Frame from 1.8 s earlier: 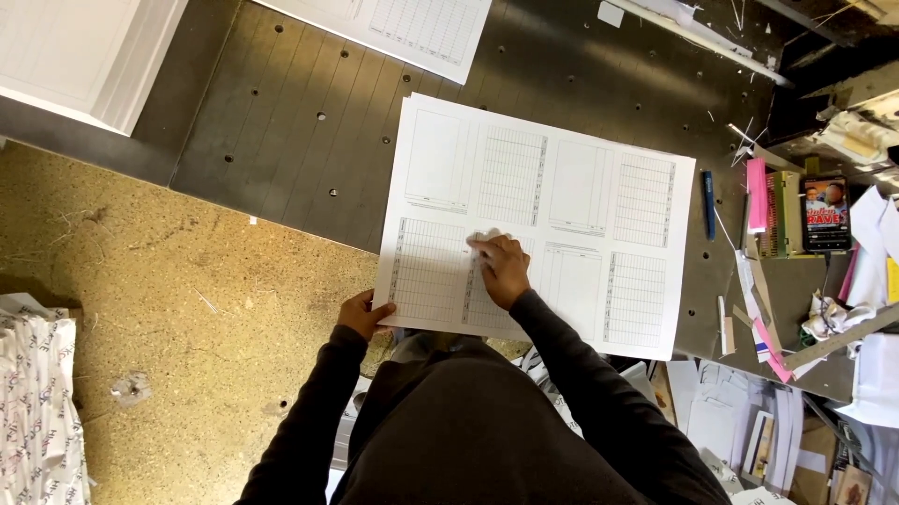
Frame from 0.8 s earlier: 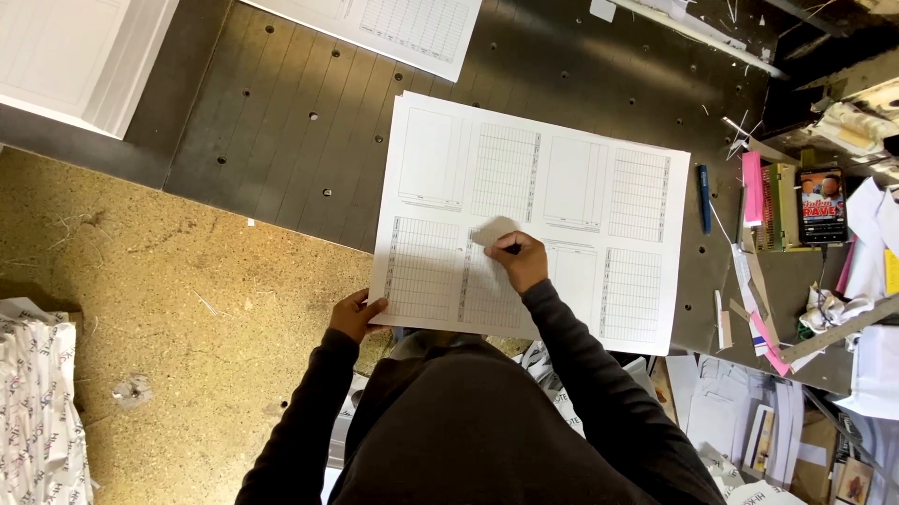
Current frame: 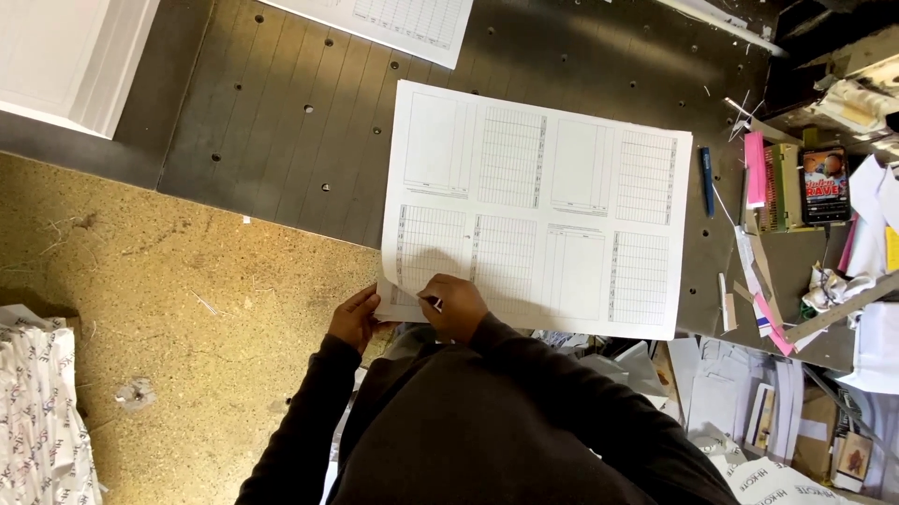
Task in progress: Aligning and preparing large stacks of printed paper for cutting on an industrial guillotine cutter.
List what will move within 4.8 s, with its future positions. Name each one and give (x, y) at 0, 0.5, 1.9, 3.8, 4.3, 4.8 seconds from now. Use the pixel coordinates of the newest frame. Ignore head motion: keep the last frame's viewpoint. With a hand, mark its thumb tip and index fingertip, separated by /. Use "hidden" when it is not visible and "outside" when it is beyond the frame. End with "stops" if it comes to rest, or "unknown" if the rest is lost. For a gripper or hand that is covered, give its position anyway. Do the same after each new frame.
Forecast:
thin stack of printed form sheets: (534, 210) (527, 216) (545, 225) (551, 223) (544, 221) (544, 221)
loose printed form sheet: hidden hidden hidden (27, 187) (60, 238) (93, 290)
left hand: (378, 295)/(382, 283) (374, 295)/(376, 284) (391, 291)/(378, 273) outside unknown
right hand: (420, 298)/(422, 298) (612, 210)/(622, 218) (610, 243)/(618, 248) (424, 328)/(431, 316) (189, 400)/(205, 407) (313, 295)/(313, 280)

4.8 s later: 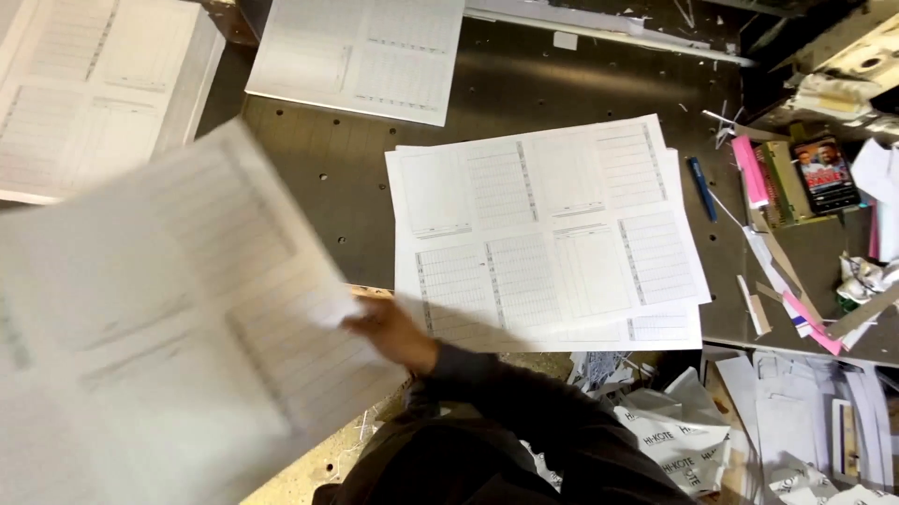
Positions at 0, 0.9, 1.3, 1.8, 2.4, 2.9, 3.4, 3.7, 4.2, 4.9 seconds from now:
thin stack of printed form sheets: (545, 238) (537, 246) (522, 263) (535, 268) (551, 243) (535, 290) (564, 276) (674, 152) (628, 203) (608, 219)
loose printed form sheet: (162, 337) (536, 256) hidden hidden hidden hidden hidden hidden hidden hidden
right hand: (341, 329)/(341, 318) (678, 286)/(704, 269) (680, 321)/(683, 332) (662, 324)/(677, 336) (711, 263)/(714, 264) (674, 268)/(678, 260) (715, 220)/(736, 220) outside (820, 197)/(849, 185) (827, 213)/(866, 199)

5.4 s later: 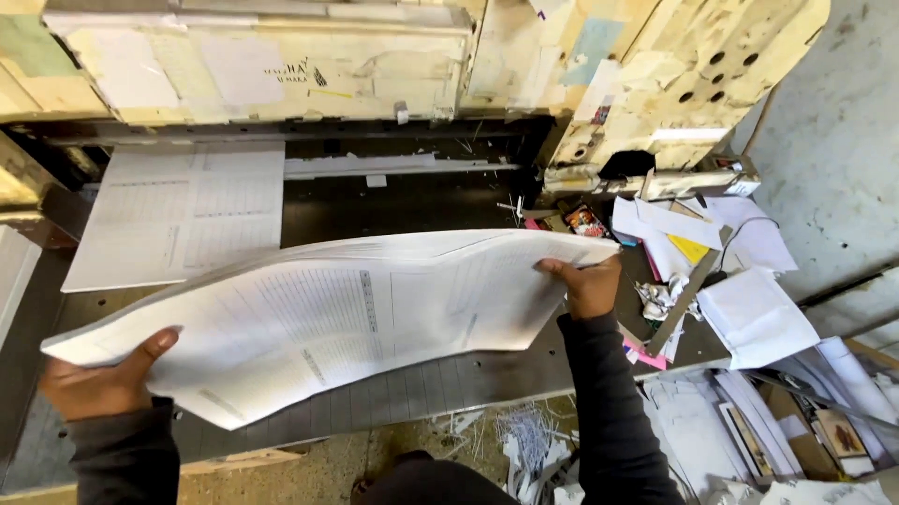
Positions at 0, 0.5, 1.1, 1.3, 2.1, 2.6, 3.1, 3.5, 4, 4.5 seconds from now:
thin stack of printed form sheets: (358, 311) (366, 303) (373, 330) (375, 322) (388, 308) (390, 299) (450, 299) (412, 304) (413, 304) (408, 281)
left hand: (174, 321)/(134, 325) (188, 328)/(149, 327) (223, 344)/(188, 284) (229, 332)/(219, 298) (166, 336)/(117, 307) (214, 326)/(182, 315) (377, 198)/(365, 169) (397, 263)/(392, 271) (352, 427)/(350, 430) (361, 364)/(348, 374)
right hand: (538, 262)/(558, 251) (552, 251)/(570, 249) (529, 281)/(528, 226) (529, 270)/(530, 239) (575, 263)/(578, 246) (545, 284)/(557, 261) (543, 377)/(558, 368) (460, 391)/(456, 398) (466, 395)/(461, 395) (498, 351)/(509, 361)

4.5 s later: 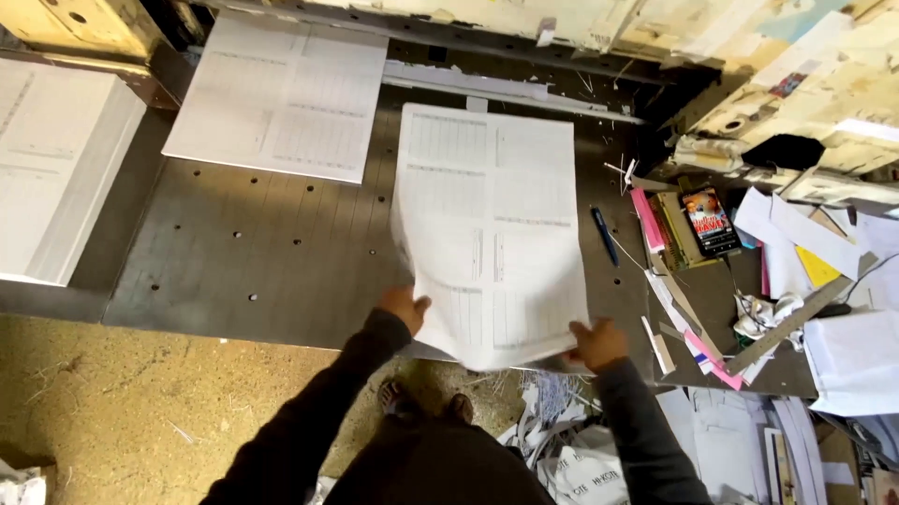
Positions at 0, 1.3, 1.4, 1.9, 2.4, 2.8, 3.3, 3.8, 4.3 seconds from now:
thin stack of printed form sheets: (489, 231) (591, 149) (608, 114) (568, 190) (587, 202) (573, 178) (529, 170) (439, 303) (427, 296)
left hand: (423, 303)/(407, 307) (379, 286)/(359, 257) (380, 268)/(351, 233) (425, 178)/(375, 148) (445, 180)/(398, 140) (422, 196)/(400, 166) (376, 260)/(363, 230) (417, 378)/(396, 367) (415, 385)/(413, 383)
right hand: (565, 330)/(572, 342) (702, 272)/(726, 240) (752, 255)/(784, 220) (738, 190)/(773, 176) (747, 177)/(792, 160) (709, 195)/(737, 180) (645, 183)/(677, 160) (402, 233)/(401, 218) (539, 255)/(567, 258)

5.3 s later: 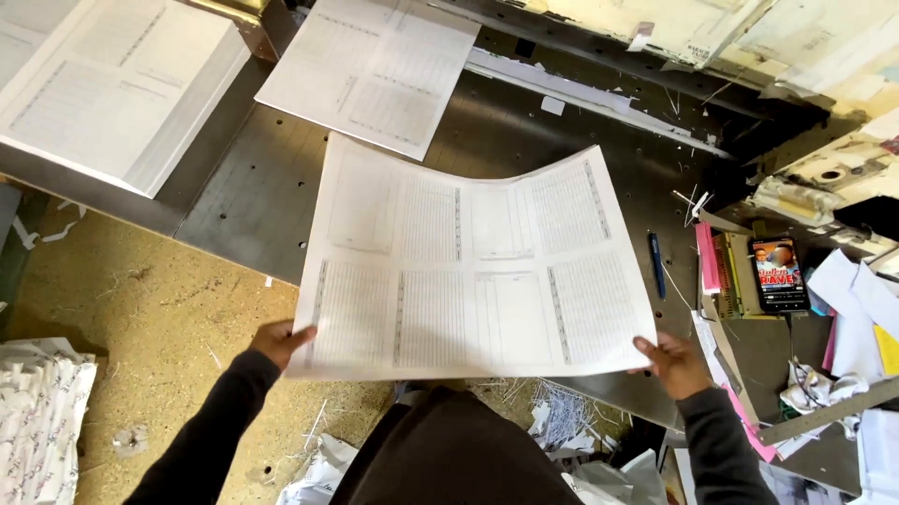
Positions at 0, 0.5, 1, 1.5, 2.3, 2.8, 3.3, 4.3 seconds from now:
thin stack of printed form sheets: (466, 267) (464, 317) (501, 253) (488, 281) (500, 280) (513, 260) (487, 245) (449, 257)
left hand: (328, 327)/(320, 337) (356, 281)/(330, 276) (310, 245)/(296, 240) (312, 241)/(279, 246) (318, 231)/(288, 232) (332, 231)/(312, 216) (331, 217)/(315, 211) (355, 223)/(334, 212)
right hand: (630, 340)/(630, 332) (586, 275)/(603, 280) (683, 263)/(695, 259) (676, 286)/(701, 286) (691, 293)/(736, 324) (685, 291)/(722, 279) (651, 282)/(682, 278) (534, 204)/(552, 197)

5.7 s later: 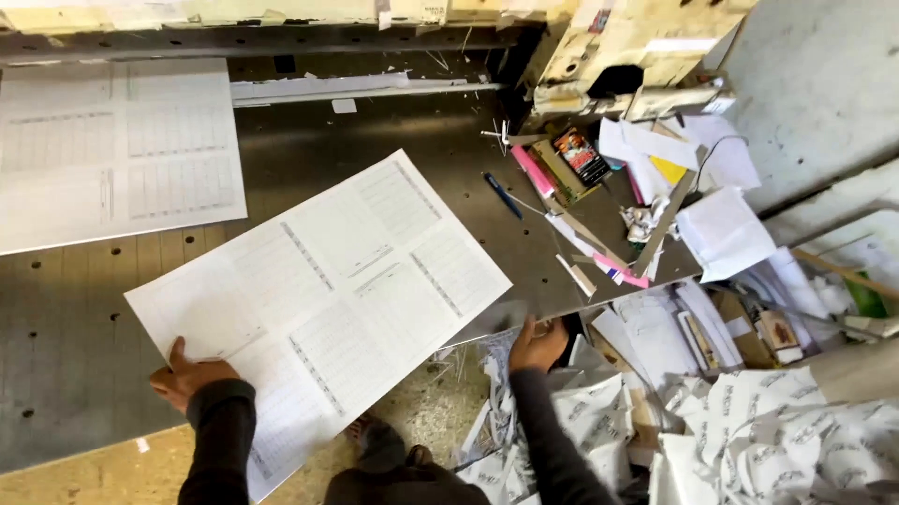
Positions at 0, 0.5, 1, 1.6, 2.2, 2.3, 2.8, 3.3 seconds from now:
thin stack of printed form sheets: (323, 302) (375, 348) (385, 351) (237, 258) (117, 168) (125, 163) (94, 147) (114, 155)
left hand: (191, 379)/(183, 345) (301, 472)/(269, 476) (308, 461)/(301, 444) (176, 402)/(182, 373) (96, 279)/(91, 277) (102, 286)/(93, 283) (125, 235)/(100, 245) (127, 245)/(106, 254)
right hand: (524, 318)/(543, 318) (448, 434)/(446, 421) (471, 419)/(466, 401) (344, 316)/(353, 296) (201, 178)/(248, 173) (205, 164)/(248, 158) (211, 207)/(243, 184) (234, 230)/(259, 195)

